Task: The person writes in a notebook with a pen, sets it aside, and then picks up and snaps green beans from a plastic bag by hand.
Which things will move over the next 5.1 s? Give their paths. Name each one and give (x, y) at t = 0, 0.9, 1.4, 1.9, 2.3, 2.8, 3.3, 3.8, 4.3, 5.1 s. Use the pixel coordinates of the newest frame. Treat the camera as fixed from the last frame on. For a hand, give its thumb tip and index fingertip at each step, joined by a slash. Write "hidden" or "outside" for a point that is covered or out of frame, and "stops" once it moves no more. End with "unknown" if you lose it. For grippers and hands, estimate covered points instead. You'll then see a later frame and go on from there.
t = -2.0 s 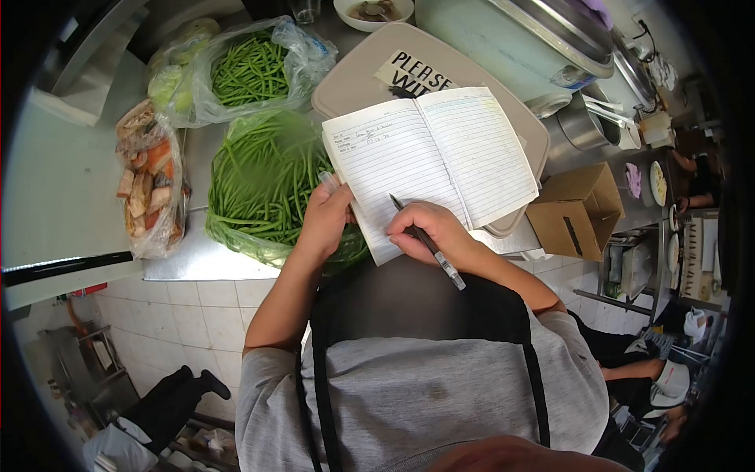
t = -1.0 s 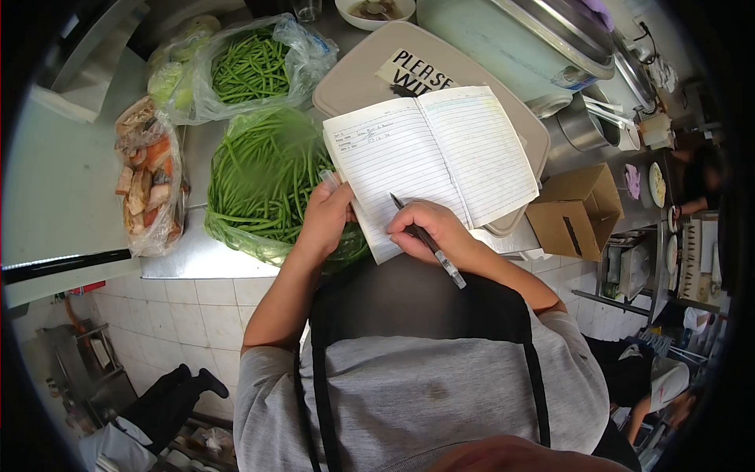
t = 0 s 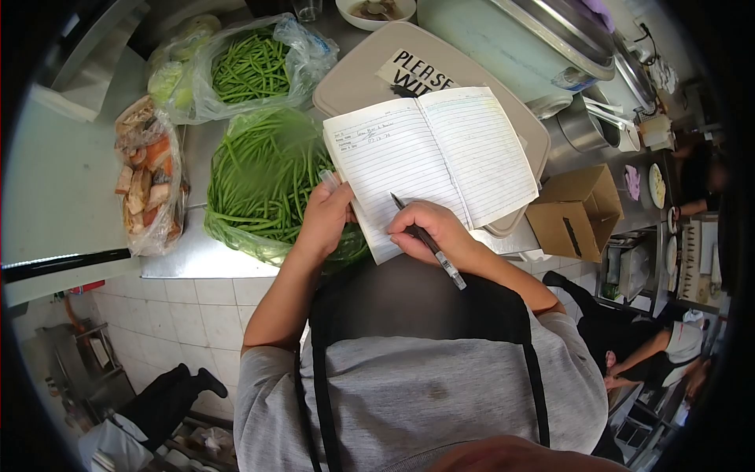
lined notebook: (432, 168) (427, 156) (435, 157) (439, 154) (436, 158) (435, 157) (432, 158) (429, 159) (428, 161) (424, 163)
black ballpoint pen: (429, 241) (529, 183) (551, 195) (503, 177) (508, 163) stops
clear pen cap: (329, 179) (421, 200) (431, 192) (437, 186) (442, 183) (440, 181) (438, 186) hidden hidden hidden
left hand: (354, 177)/(368, 174) (457, 209)/(475, 158) (469, 244)/(491, 214) (461, 223)/(472, 192) (447, 185)/(451, 157) (455, 187)/(450, 154) (449, 191)/(449, 156) (441, 210)/(441, 180) (375, 414)/(496, 358) (480, 456)/(568, 423)
right hand: (397, 238)/(402, 231) (507, 194)/(501, 148) (534, 161)/(535, 153) (485, 161)/(485, 150) (492, 157)/(505, 141) stops

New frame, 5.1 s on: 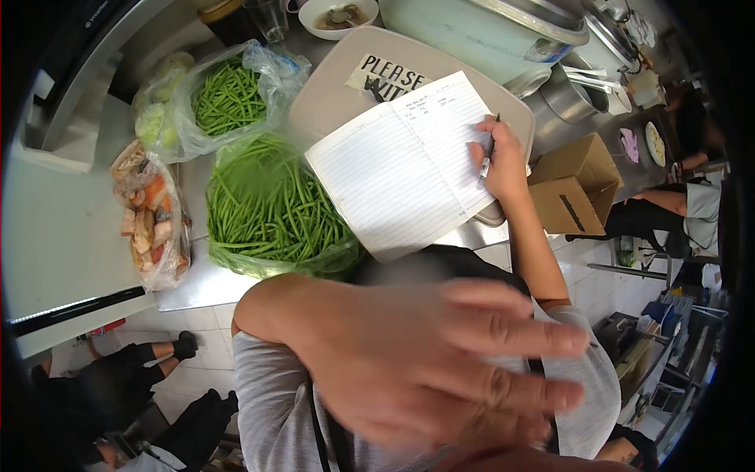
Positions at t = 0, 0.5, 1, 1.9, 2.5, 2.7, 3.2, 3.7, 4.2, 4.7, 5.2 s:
lined notebook: (406, 164) (413, 158) (419, 156) (410, 162) (411, 164) (410, 164) (408, 163) (411, 164) (427, 161) (438, 158) (449, 149)
black ballpoint pen: (490, 149) (490, 149) (490, 151) (490, 151) (491, 151) (490, 150) (491, 151) (510, 154) (536, 155) (554, 138) (537, 133)
clear pen cap: hidden hidden (386, 76) (378, 79) (378, 79) (378, 79) (378, 79) (378, 79) (378, 79) (378, 79) (426, 80)
left hand: (458, 459)/(550, 427) (369, 86)/(364, 77) (387, 81)/(385, 65) (383, 140)/(382, 117) (348, 165)/(336, 132) (345, 167)/(331, 135) (341, 175)/(337, 163) (340, 168)/(334, 149) (348, 146)/(340, 127) (362, 83)/(353, 63) (418, 88)/(419, 77)
right hand: (478, 146)/(486, 129) (477, 147)/(485, 129) (476, 147)/(485, 128) (476, 146)/(486, 127) (476, 147)/(486, 130) (476, 146)/(486, 129) (476, 145)/(487, 128) (487, 141)/(497, 126) (514, 141)/(520, 129) (542, 116)/(522, 110) (529, 124)/(531, 125)

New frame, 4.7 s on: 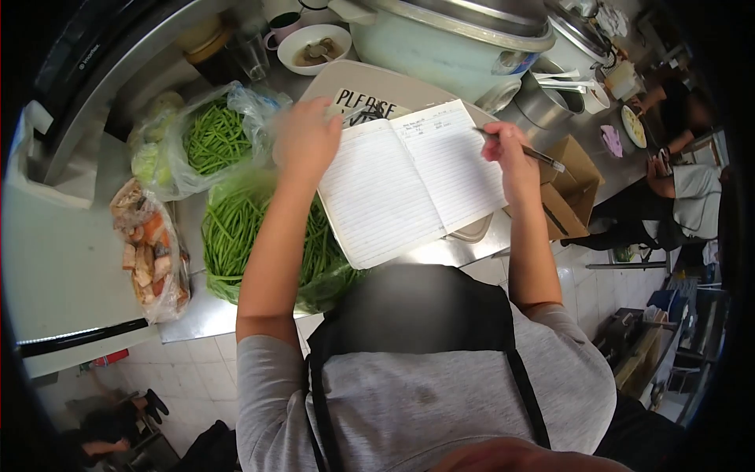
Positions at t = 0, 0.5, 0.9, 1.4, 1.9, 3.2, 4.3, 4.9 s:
lined notebook: (410, 183) (411, 177) (428, 174) (420, 174) (417, 175) (407, 171) (395, 182) (396, 182)
black ballpoint pen: (521, 149) (506, 145) (504, 169) (522, 179) (498, 181) (430, 174) stops
clear pen cap: (352, 113) (393, 110) (448, 150) (448, 161) (454, 186) hidden hidden hidden
left hand: (335, 119)/(325, 100) (386, 118)/(386, 108) (436, 159)/(442, 149) (436, 164)/(443, 157) (445, 187)/(445, 186) (250, 276)/(247, 261) (224, 284)/(221, 273) (266, 265)/(265, 258)
right hand: (506, 128)/(487, 126) (492, 139)/(495, 139) (479, 162)/(483, 163) (502, 168)/(504, 172) (474, 168)/(474, 182) (437, 177)/(441, 159) (419, 171)/(425, 155) (246, 251)/(251, 247)

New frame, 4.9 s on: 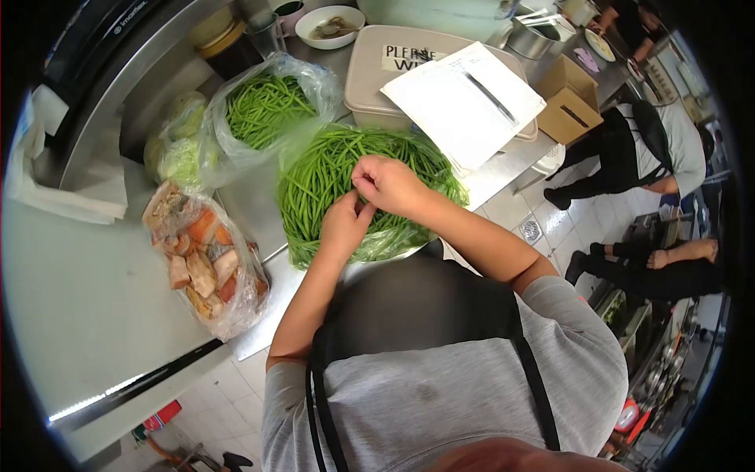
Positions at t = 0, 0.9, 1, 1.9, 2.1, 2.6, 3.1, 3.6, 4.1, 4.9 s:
handful of green beans: (360, 198) (333, 175) (328, 176) (330, 172) (328, 177) (341, 177) (340, 173) (330, 176) (344, 174) (307, 189)
left hand: (372, 204)/(365, 200) (332, 172)/(341, 171) (325, 171)/(336, 171) (313, 162)/(324, 158) (306, 162)/(318, 159) (347, 184)/(355, 190) (347, 176)/(352, 188) (342, 184)/(347, 186) (356, 175)/(357, 173) (302, 159)/(308, 164)
right hand: (360, 184)/(364, 180) (358, 178)/(363, 179) (366, 155)/(366, 164) (360, 188)/(366, 188) (362, 184)/(369, 188) (366, 166)/(363, 158) (366, 156)/(367, 177) (370, 183)/(377, 178) (355, 169)/(358, 178) (363, 168)/(360, 167)

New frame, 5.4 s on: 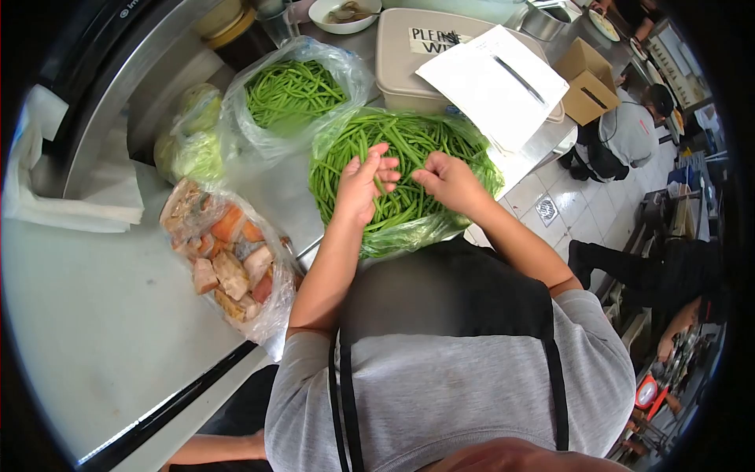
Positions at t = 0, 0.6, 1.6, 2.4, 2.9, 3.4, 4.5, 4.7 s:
handful of green beans: (372, 171) (371, 180) (384, 160) (382, 151) (380, 145) (343, 175) (354, 155) (359, 163)
left hand: (375, 149)/(384, 151) (364, 145)/(376, 148) (402, 166)/(400, 164) (455, 132)/(438, 126) (385, 132)/(385, 134) (361, 167)/(367, 172) (337, 131)/(344, 129) (357, 139)/(365, 141)
right hand: (416, 176)/(430, 180) (411, 184)/(415, 185) (429, 168)/(421, 159) (471, 148)/(468, 151) (424, 177)/(423, 191) (415, 145)/(424, 138) (401, 156)/(408, 163) (423, 120)/(423, 134)

